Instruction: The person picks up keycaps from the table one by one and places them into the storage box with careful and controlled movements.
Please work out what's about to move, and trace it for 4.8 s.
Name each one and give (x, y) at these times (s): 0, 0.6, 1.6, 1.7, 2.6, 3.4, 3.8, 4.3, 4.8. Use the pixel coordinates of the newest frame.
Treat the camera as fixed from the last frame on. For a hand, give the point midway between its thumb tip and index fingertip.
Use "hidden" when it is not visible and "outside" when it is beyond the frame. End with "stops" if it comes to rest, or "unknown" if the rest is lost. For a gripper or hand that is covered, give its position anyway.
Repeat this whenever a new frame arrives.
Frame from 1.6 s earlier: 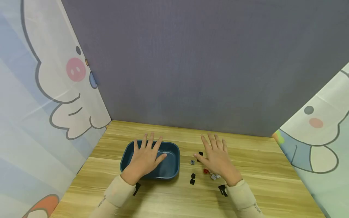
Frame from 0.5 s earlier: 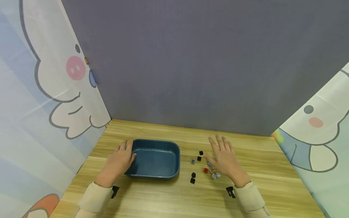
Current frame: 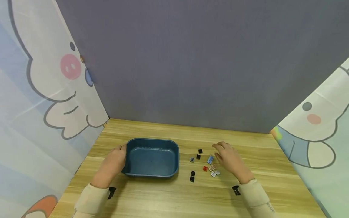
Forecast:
light blue rectangular keycap: (210, 160) (210, 160) (210, 159) (210, 158) (199, 146) (176, 142) (163, 141) (148, 141) (140, 142)
right hand: (216, 153) (213, 159) (212, 160) (213, 160) (203, 150) (178, 144) (165, 144) (149, 144) (140, 144)

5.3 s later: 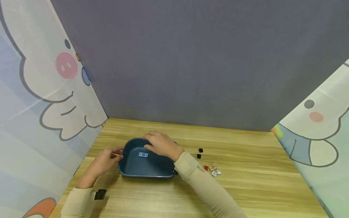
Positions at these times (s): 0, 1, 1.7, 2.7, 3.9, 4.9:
black square keycap: (199, 156) (199, 156) (199, 156) (199, 155) (180, 143) (153, 156)
right hand: (141, 145) (176, 144) (197, 153) (201, 160) (181, 147) (173, 146)

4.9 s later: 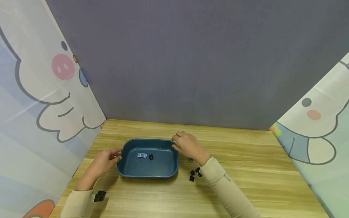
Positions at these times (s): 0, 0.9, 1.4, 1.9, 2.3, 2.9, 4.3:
black square keycap: (199, 150) (199, 150) (199, 150) (200, 150) (200, 149) (196, 147) (160, 147)
right hand: (171, 146) (195, 148) (202, 150) (202, 151) (201, 152) (197, 149) (159, 150)

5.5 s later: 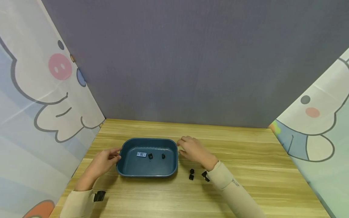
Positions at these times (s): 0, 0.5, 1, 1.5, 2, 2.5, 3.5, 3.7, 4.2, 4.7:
gray square keycap: (191, 158) (191, 158) (191, 158) (191, 157) (190, 154) (182, 147) (162, 152) stops
right hand: (177, 152) (190, 156) (194, 162) (194, 161) (192, 156) (184, 151) (174, 150) (177, 150) (186, 152) (201, 156)

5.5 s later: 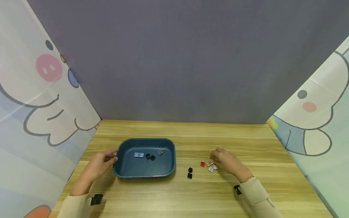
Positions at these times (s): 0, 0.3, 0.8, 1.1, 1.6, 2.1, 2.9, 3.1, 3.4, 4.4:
beige rectangular keycap: (210, 163) (210, 163) (210, 163) (209, 163) (202, 157) (183, 149) (163, 153) stops
right hand: (214, 163) (214, 164) (213, 165) (212, 164) (205, 159) (186, 151) (165, 154) (165, 154) (166, 154) (187, 161)

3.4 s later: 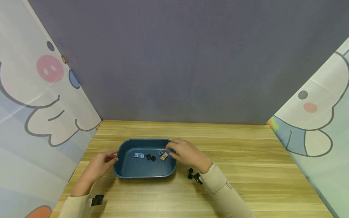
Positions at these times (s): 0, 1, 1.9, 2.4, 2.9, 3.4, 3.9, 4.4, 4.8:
red square keycap: (203, 165) (203, 165) (203, 165) (202, 164) (202, 164) (198, 161) (187, 154) (173, 155) (170, 156)
right hand: (166, 155) (188, 162) (201, 167) (204, 169) (204, 168) (199, 165) (187, 158) (173, 158) (169, 160)

